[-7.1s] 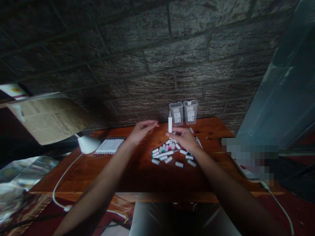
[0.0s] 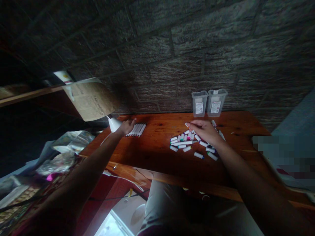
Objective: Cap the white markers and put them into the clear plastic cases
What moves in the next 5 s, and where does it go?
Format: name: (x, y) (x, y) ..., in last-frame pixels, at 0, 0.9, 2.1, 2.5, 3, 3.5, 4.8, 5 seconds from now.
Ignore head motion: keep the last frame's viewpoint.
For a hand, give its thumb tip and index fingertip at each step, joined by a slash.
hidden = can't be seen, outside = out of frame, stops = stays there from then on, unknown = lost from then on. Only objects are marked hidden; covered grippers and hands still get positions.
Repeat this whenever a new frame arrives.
white marker: (184, 144) (181, 143) (181, 128) (181, 120) (188, 123) (184, 125) (147, 127) (145, 127)
left hand: (138, 118)/(136, 125) (168, 121)/(170, 125) (180, 132)/(181, 128) (177, 127)/(178, 123) (165, 119)/(169, 123) (182, 132)/(183, 129) (148, 128)/(146, 129) (146, 129)/(144, 131)
right hand: (188, 124)/(187, 127) (188, 143)/(186, 142) (186, 127)/(188, 128) (184, 121)/(184, 124) (191, 119)/(195, 126) (185, 124)/(185, 127) (189, 122)/(187, 126) (189, 122)/(187, 126)

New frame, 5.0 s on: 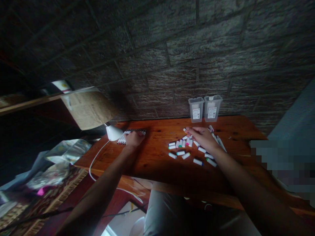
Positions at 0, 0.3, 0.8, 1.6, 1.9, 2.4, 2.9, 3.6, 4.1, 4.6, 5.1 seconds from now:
white marker: hidden hidden hidden hidden (204, 140) (202, 141) (201, 136) (185, 131) (186, 130) (151, 135) (148, 134)
left hand: (144, 136)/(142, 138) (144, 135)/(141, 136) (143, 135)/(141, 136) (144, 134)/(140, 135) (144, 136)/(141, 135) (158, 130)/(158, 131) (164, 131)/(164, 133) (179, 133)/(180, 129) (184, 134)/(185, 132) (151, 135)/(148, 136) (149, 133)/(144, 136)
right hand: (186, 128)/(185, 132) (187, 128)/(185, 131) (187, 128)/(185, 132) (200, 126)/(198, 126) (205, 128)/(204, 129) (199, 134)/(201, 134) (199, 126)/(197, 127) (190, 126)/(191, 124) (189, 127)/(189, 125) (187, 131)/(186, 126) (187, 130)/(187, 127)

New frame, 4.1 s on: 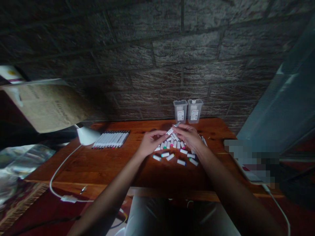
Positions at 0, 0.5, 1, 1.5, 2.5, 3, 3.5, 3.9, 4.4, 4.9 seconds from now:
white marker: (170, 132) (134, 138) (131, 137) (128, 137) (125, 139) stops
white marker: hidden hidden hidden hidden (194, 146) (195, 146) (190, 138) (181, 127) (180, 120) (164, 133)
left hand: (168, 136)/(169, 134) (134, 138)/(130, 139) (132, 136)/(127, 139) (128, 137)/(125, 139) (142, 129)/(142, 132) (146, 133)/(146, 135) (145, 132)/(145, 134) (146, 132)/(146, 134) (160, 128)/(162, 131) (159, 130)/(157, 136)
right hand: (174, 129)/(174, 127) (171, 133)/(171, 128) (172, 132)/(172, 129) (172, 131)/(173, 130) (192, 125)/(193, 126) (190, 140)/(193, 140) (186, 134)/(188, 137) (183, 125)/(182, 126) (180, 126)/(179, 120) (167, 139)/(162, 133)

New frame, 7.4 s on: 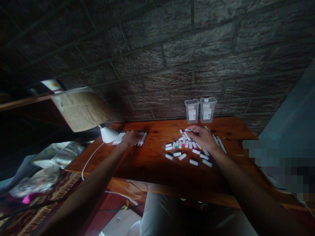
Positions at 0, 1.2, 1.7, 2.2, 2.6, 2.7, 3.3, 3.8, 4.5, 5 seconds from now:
white marker: hidden hidden (197, 132) (186, 129) (187, 128) (183, 127) (146, 139) stops
white marker: hidden hidden hidden hidden hidden hidden hidden hidden (215, 145) (200, 130)
left hand: (143, 137)/(139, 141) (162, 127)/(160, 134) (163, 130)/(162, 134) (185, 132)/(185, 130) (186, 132)/(186, 129) (181, 131)/(181, 128) (148, 138)/(146, 138) (147, 135)/(142, 134) (147, 136)/(142, 135) (159, 129)/(156, 132)

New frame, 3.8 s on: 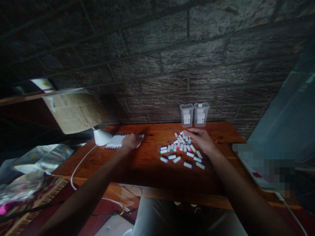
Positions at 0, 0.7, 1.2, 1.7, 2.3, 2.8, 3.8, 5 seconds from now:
white marker: hidden (208, 148) (195, 134) (187, 132) (175, 137) (159, 133) (143, 139) hidden
white marker: hidden (216, 151) (216, 151) (216, 151) (216, 151) hidden hidden (209, 149)
left hand: (143, 138)/(138, 137) (143, 139)/(138, 138) (155, 132)/(152, 135) (177, 135)/(175, 138) (174, 130)/(172, 134) (160, 130)/(160, 132) (144, 140)/(141, 143) (150, 136)/(147, 134)
right hand: (184, 131)/(183, 131) (204, 143)/(207, 143) (194, 130)/(193, 133) (186, 136)/(185, 131) (181, 141)/(177, 135) (187, 131)/(186, 130) (192, 131)/(192, 132) (203, 142)/(204, 144)

